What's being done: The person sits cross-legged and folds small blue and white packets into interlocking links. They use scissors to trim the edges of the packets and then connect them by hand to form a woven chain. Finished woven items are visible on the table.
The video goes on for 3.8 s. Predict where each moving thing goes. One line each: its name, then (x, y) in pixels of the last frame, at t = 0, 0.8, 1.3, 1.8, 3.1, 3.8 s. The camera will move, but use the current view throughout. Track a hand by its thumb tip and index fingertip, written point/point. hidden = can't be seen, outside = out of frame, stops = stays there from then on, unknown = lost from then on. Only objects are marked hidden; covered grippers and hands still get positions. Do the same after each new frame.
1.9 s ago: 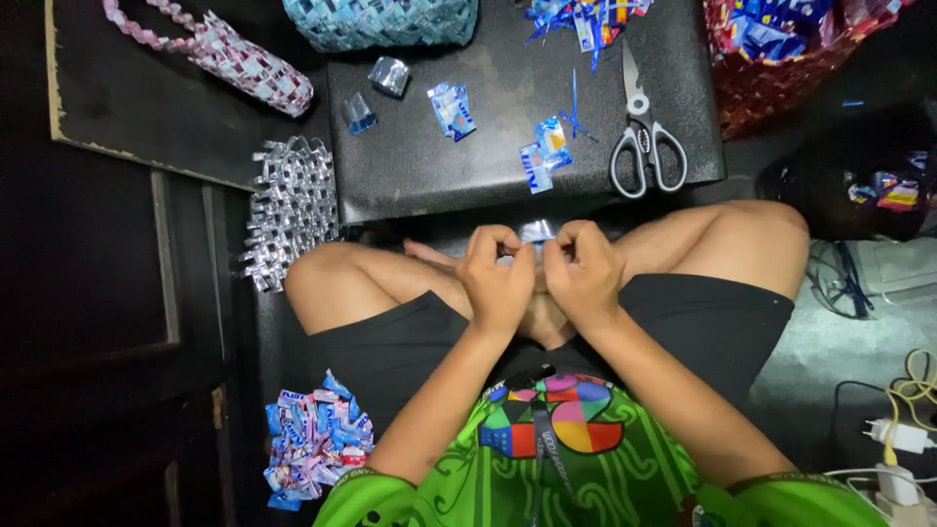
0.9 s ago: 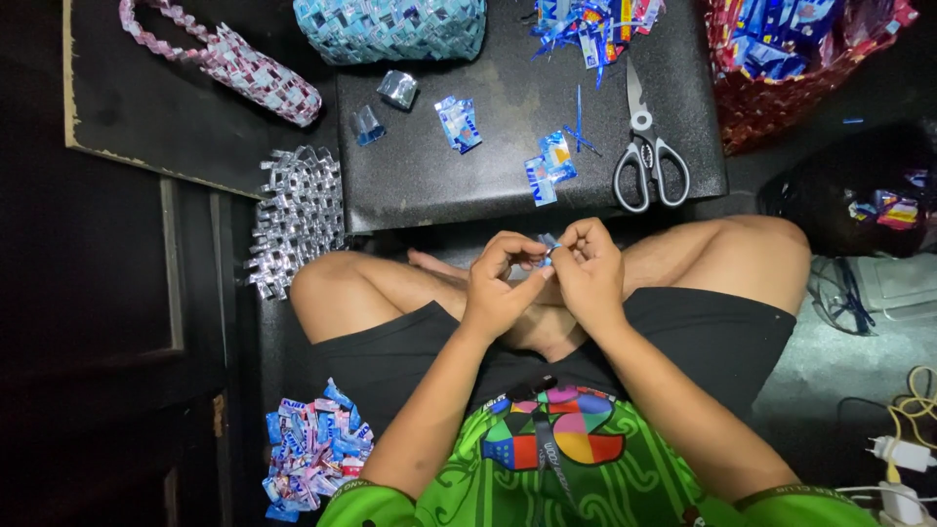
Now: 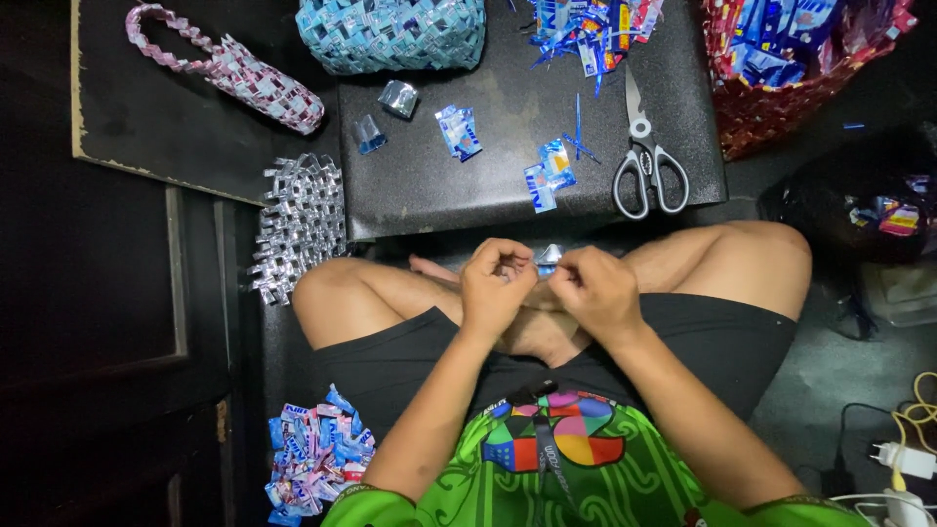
small silver and blue foil wrapper: (546, 259) (539, 269) (527, 281) (531, 276) (532, 266) (535, 261)
right hand: (565, 261)/(560, 266) (553, 264)/(552, 276) (543, 274)/(548, 249) (549, 268)/(541, 255) (547, 267)/(544, 254) (550, 266)/(547, 246)

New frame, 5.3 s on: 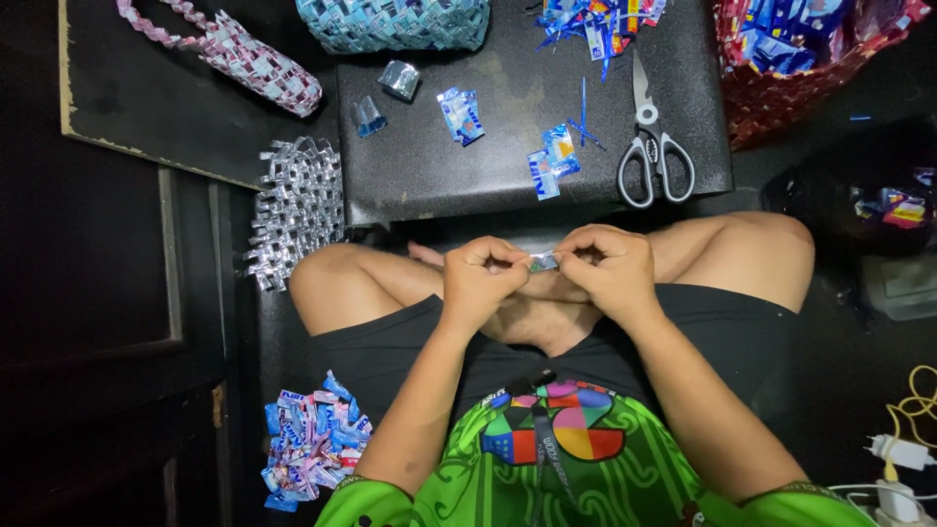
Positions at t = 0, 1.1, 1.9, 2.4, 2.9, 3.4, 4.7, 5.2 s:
small silver and blue foil wrapper: (543, 262) (538, 249) (502, 176) (495, 174) (495, 175) (485, 178) (478, 174) (506, 195)
blue and white packets with orange patch: (552, 161) (552, 161) (552, 161) (552, 161) (552, 161) (552, 161) (552, 146) (567, 126)
left hand: (522, 264)/(522, 252) (533, 270)/(522, 227) (482, 178)/(482, 169) (480, 170)/(477, 167) (478, 186)/(472, 187) (481, 189)/(476, 183) (478, 189)/(466, 160) (496, 208)/(479, 184)
right hand: (562, 255)/(558, 253) (560, 247)/(557, 230) (523, 167)/(520, 162) (509, 166)/(511, 158) (517, 184)/(521, 177) (499, 182)/(504, 179) (521, 166)/(543, 134) (517, 203)/(513, 175)

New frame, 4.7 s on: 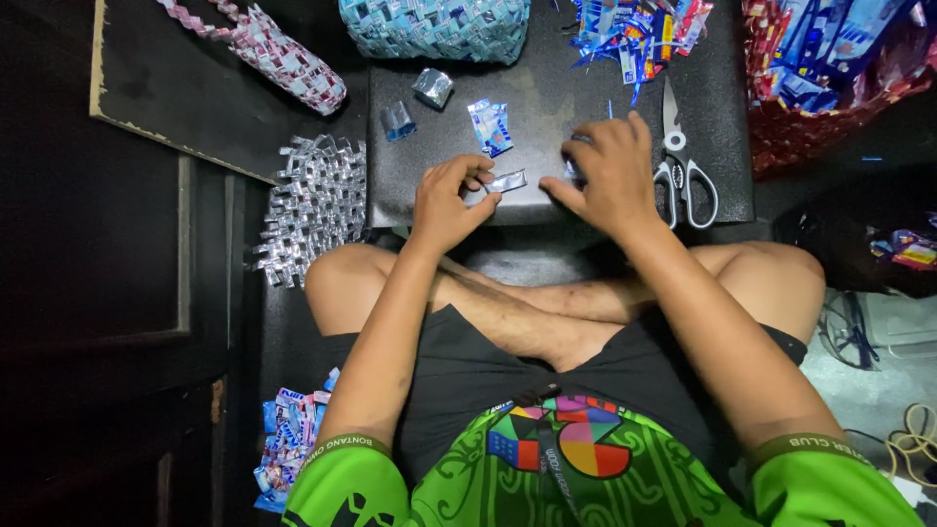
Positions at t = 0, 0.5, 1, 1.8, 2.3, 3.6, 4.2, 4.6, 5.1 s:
small silver and blue foil wrapper: (501, 183) (528, 205) (550, 225) (553, 226) (550, 225) (535, 185) (534, 188) (543, 232) (552, 272)
blue and white packets with orange patch: (580, 161) (595, 147) stops
left hand: (500, 198)/(490, 168) (517, 218)/(502, 193) (537, 239)/(526, 220) (536, 225)/(533, 216) (534, 224)/(535, 215) (520, 175)/(514, 178) (518, 182)/(514, 180) (539, 234)/(535, 207) (554, 277)/(545, 265)
right hand: (543, 178)/(568, 149) (538, 215)/(537, 186) (563, 241)/(561, 216) (573, 226)/(566, 217) (567, 222)/(562, 214) (553, 176)/(549, 170) (553, 180)/(549, 172) (562, 234)/(558, 224) (568, 275)/(568, 275)

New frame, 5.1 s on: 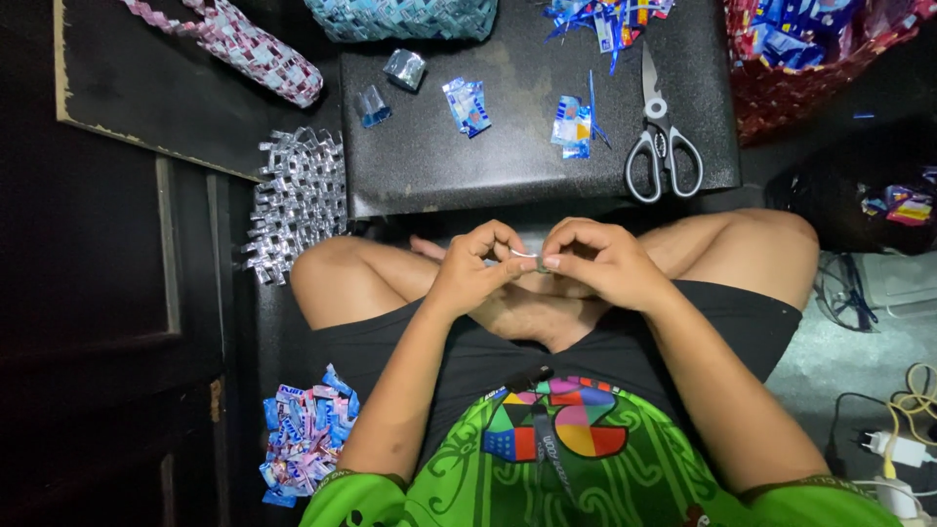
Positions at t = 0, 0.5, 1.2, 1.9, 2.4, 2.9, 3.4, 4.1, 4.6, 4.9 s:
small silver and blue foil wrapper: (530, 259) (535, 292) (546, 308) (556, 313) (547, 313) (556, 302) (544, 296) (535, 270) (544, 273) (550, 272)
left hand: (532, 264)/(522, 252) (535, 273)/(533, 270) (523, 326)/(528, 317) (566, 338)/(552, 328) (560, 344)/(541, 333) (564, 329)/(548, 325) (553, 316)/(539, 309) (527, 266)/(518, 247) (538, 273)/(531, 248) (557, 285)/(540, 267)
right hand: (545, 262)/(545, 262) (542, 304)/(547, 299) (564, 321)/(559, 303) (558, 307)/(556, 290) (560, 290)/(556, 280) (568, 290)/(547, 270) (557, 278)/(547, 268) (544, 290)/(552, 257) (555, 286)/(564, 237) (571, 263)/(569, 228)

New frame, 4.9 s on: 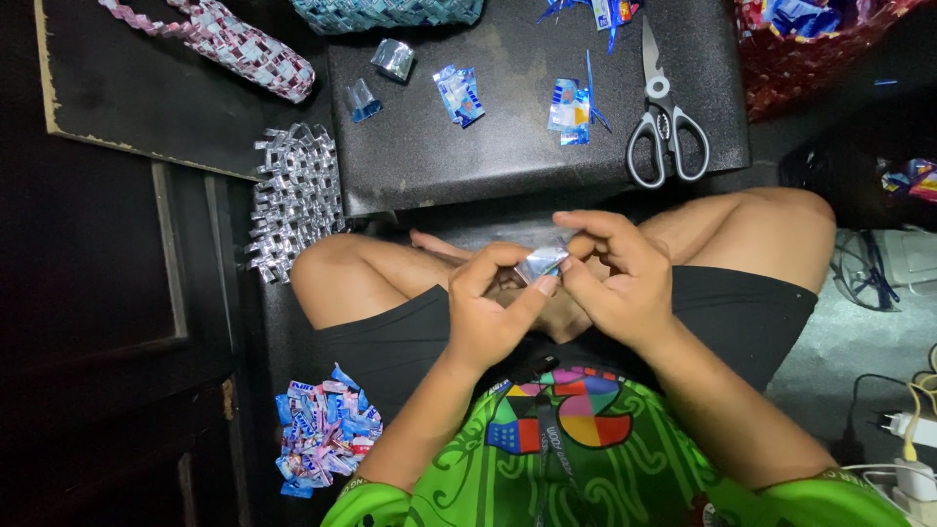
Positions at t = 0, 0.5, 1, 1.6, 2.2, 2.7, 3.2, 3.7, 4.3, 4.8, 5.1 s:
small silver and blue foil wrapper: (542, 263) (564, 268) (560, 267) (546, 257) (549, 255) (555, 240) (546, 246) (546, 271) (549, 248) (538, 255) (544, 261)
left hand: (549, 277)/(532, 258) (553, 298)/(552, 293) (561, 300)/(548, 278) (535, 261)/(530, 231) (532, 259)/(523, 254) (544, 260)/(519, 229) (533, 254)/(527, 226) (548, 261)/(548, 249) (547, 257)/(539, 241) stops
right hand: (564, 254)/(560, 217) (595, 248)/(573, 226) (595, 249)/(575, 223) (579, 259)/(564, 252) (554, 269)/(560, 212) (573, 249)/(582, 207) (571, 254)/(553, 222) (552, 259)/(550, 243) (567, 241)/(566, 235) (559, 259)/(553, 254) (551, 267)/(558, 261)

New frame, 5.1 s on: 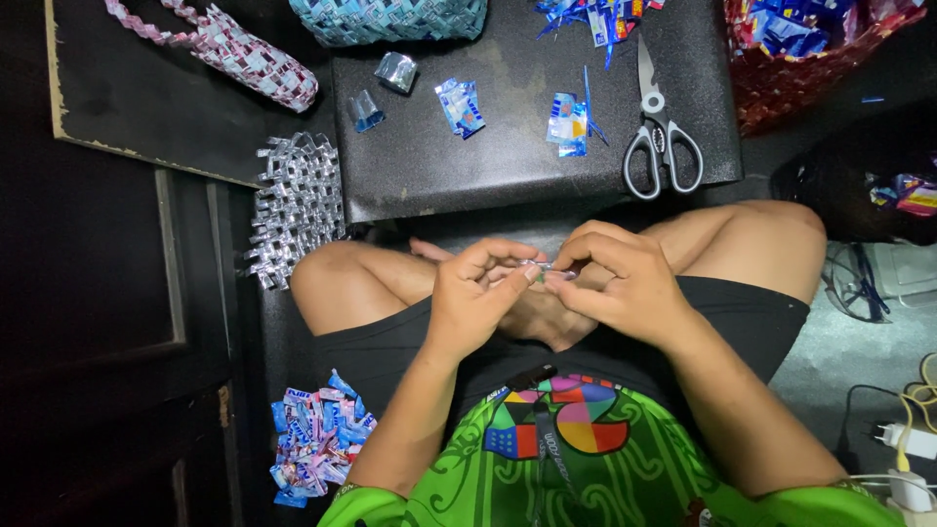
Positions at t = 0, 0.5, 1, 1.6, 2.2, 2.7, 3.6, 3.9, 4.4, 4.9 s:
small silver and blue foil wrapper: (543, 271) (532, 265) (534, 266) (537, 285) (538, 279) (537, 273) (540, 261) (522, 264) (477, 155) (501, 145)
left hand: (539, 269)/(535, 247) (523, 257)/(520, 245) (535, 280)/(531, 257) (528, 292)/(519, 292) (522, 278)/(523, 263) (524, 277)/(527, 266) (540, 265)/(543, 256) (523, 254)/(523, 250) (479, 165)/(472, 173) (512, 173)/(502, 173)
right hand: (549, 277)/(557, 271) (547, 269)/(549, 267) (559, 262)/(558, 264) (545, 292)/(560, 297) (552, 281)/(555, 276) (555, 272)/(551, 274) (556, 258)/(551, 257) (561, 246)/(562, 242) (619, 106)/(628, 105) (649, 131)/(682, 127)

